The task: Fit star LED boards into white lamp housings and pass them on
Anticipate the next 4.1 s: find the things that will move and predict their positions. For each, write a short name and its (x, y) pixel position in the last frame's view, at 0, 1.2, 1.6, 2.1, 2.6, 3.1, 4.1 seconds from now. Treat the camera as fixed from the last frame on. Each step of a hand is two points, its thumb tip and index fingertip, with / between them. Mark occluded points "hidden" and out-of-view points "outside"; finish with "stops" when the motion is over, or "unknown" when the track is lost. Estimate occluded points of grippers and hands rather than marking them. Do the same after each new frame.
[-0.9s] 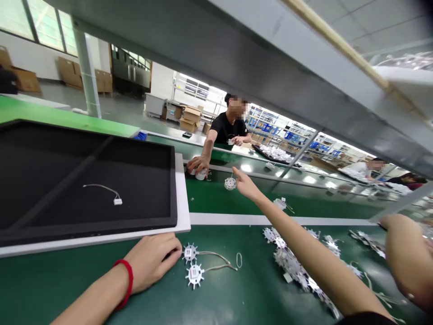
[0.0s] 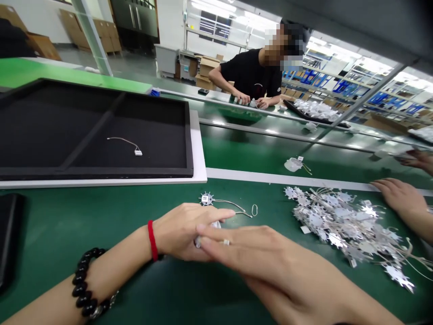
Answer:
white round lamp housing: (208, 233) (211, 195) (200, 191) (205, 190) (190, 181) (192, 183) (197, 197)
star LED board with wire: (206, 199) (206, 199) (206, 199) (206, 199) (206, 199) (206, 199) (222, 193)
left hand: (221, 246)/(234, 217) (210, 205)/(218, 183) (210, 198)/(210, 181) (210, 188)/(209, 178) (204, 181)/(194, 167) (203, 189)/(197, 171) (208, 200)/(204, 182)
right hand: (241, 268)/(188, 247) (212, 283)/(202, 227) (216, 258)/(197, 239) (226, 218)/(211, 209) (225, 202)/(216, 195) (210, 205)/(208, 195) (227, 201)/(225, 191)

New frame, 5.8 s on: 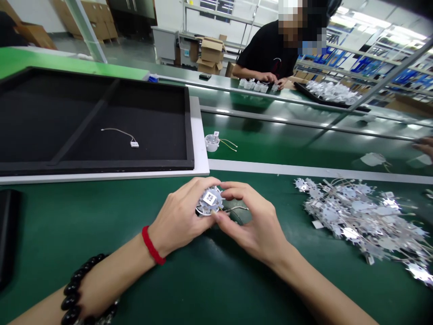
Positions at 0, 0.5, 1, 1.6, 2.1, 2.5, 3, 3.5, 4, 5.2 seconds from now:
white round lamp housing: (209, 202) (206, 198) (206, 199) (207, 201) (206, 203) (209, 210) (211, 210) (213, 210) (212, 212) (213, 214)
star LED board with wire: (211, 199) (207, 192) (208, 194) (210, 196) (208, 200) (211, 209) (214, 209) (215, 209) (214, 211) (216, 213)
left hand: (222, 208)/(221, 187) (220, 201)/(214, 183) (228, 207)/(216, 184) (228, 213)/(218, 189) (225, 213)/(217, 191) (231, 222)/(219, 197) (227, 215)/(220, 196) (230, 220)/(222, 193) (234, 225)/(225, 197) (237, 227)/(230, 196)
right hand: (217, 211)/(219, 198) (222, 202)/(224, 213) (226, 204)/(225, 215) (229, 206)/(226, 213) (231, 208)/(224, 211) (225, 214)/(224, 207) (220, 220)/(224, 208) (220, 217)/(227, 206) (218, 222)/(224, 209) (219, 223)/(222, 207)

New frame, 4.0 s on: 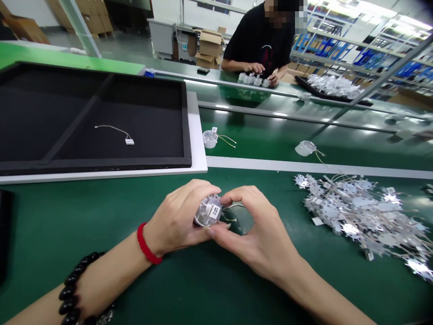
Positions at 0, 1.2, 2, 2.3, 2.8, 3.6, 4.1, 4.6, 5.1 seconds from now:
star LED board with wire: (210, 210) (212, 213) (212, 213) (213, 212) (216, 211) (211, 202) (212, 203) (214, 201) (211, 201)
left hand: (231, 225)/(222, 195) (234, 227)/(226, 195) (231, 229)/(225, 195) (231, 238)/(227, 195) (229, 252)/(233, 196) (219, 218)/(222, 191) (222, 227)/(224, 194) (216, 211)/(224, 192) (213, 216)/(222, 193)
right hand: (215, 221)/(221, 208) (215, 223)/(219, 206) (220, 221)/(220, 203) (221, 224)/(219, 202) (223, 223)/(223, 203) (235, 212)/(228, 213) (238, 212)/(238, 225) (241, 220)/(241, 234) (232, 220)/(234, 231)

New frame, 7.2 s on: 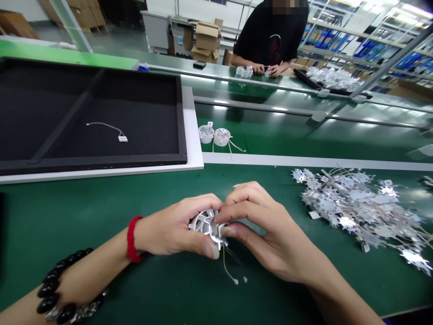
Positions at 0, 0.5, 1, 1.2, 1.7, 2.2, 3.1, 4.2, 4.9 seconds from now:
white round lamp housing: (206, 228) (207, 231) (206, 217) (204, 208) (205, 207) stops
star LED board with wire: (212, 227) (213, 229) (211, 214) (209, 205) (209, 197) (210, 194) (210, 203) (205, 205) (205, 201)
left hand: (227, 260)/(222, 230) (223, 253)/(224, 228) (218, 238)/(223, 211) (213, 225)/(219, 198) (208, 195)/(220, 188) (203, 193)/(222, 184) (222, 239)/(219, 188) (221, 236)/(213, 198) (214, 231)/(218, 188)
right hand: (224, 225)/(215, 225) (223, 225)/(216, 231) (234, 206)/(228, 210) (222, 217)/(225, 228) (220, 210)/(226, 227) (218, 211)/(226, 226) (223, 215)/(217, 200) (224, 212)/(220, 206) (228, 213)/(224, 220)

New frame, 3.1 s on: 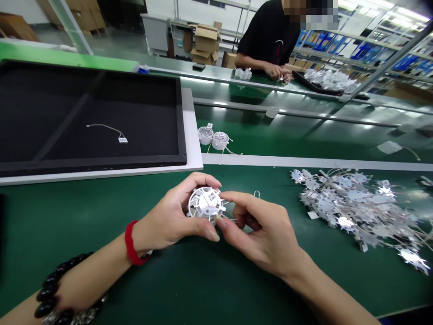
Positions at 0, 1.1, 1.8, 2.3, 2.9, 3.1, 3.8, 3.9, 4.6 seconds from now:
white round lamp housing: (205, 206) (203, 208) (207, 205) (206, 207) (204, 205) (206, 205) (211, 206) (213, 207) (212, 212)
star LED board with wire: (210, 203) (205, 206) (206, 201) (206, 201) (203, 200) (206, 200) (212, 192) (214, 193) (212, 211)
left hand: (222, 238)/(218, 189) (221, 236)/(212, 198) (214, 231)/(218, 189) (214, 218)/(219, 192) (211, 211)/(214, 191) (215, 214)/(215, 193) (209, 193)/(213, 183) (210, 194)/(216, 185) (221, 237)/(230, 203)
right hand: (222, 215)/(217, 200) (224, 212)/(220, 206) (228, 213)/(224, 220) (227, 212)/(225, 221) (224, 214)/(219, 217) (230, 213)/(222, 217) (233, 218)/(238, 234) (234, 218)/(244, 235) (223, 227)/(226, 236)

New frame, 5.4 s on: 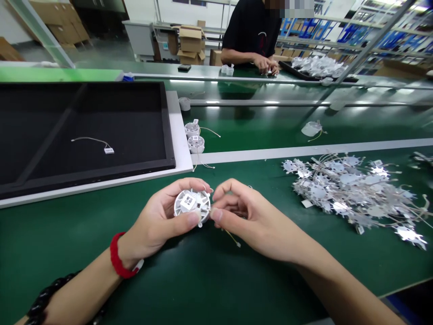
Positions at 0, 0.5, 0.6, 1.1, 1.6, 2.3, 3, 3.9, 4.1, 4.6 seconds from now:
white round lamp housing: (192, 207) (195, 215) (193, 216) (189, 216) (219, 145) (200, 137) (187, 145) stops
star LED board with wire: (192, 203) (190, 224) (187, 225) (180, 221) (217, 142) (199, 135) (185, 142) stops
white round lamp housing: (185, 104) (185, 104) (185, 104) (185, 104) (185, 104) (185, 104) (185, 104) (160, 93) (147, 88) (100, 177)
left hand: (203, 215)/(207, 192) (213, 238)/(214, 192) (212, 239)/(213, 192) (211, 225)/(206, 182) (170, 175)/(179, 175) (172, 180)/(180, 185) (207, 202)/(204, 201) (213, 198)/(206, 200) (198, 196)/(193, 182) (184, 192)/(179, 162)
right hand: (206, 215)/(213, 209) (208, 199)/(202, 192) (208, 197)/(202, 192) (200, 213)/(204, 191) (224, 138)/(224, 144) (207, 143)/(211, 137) (196, 108)/(200, 104) unknown

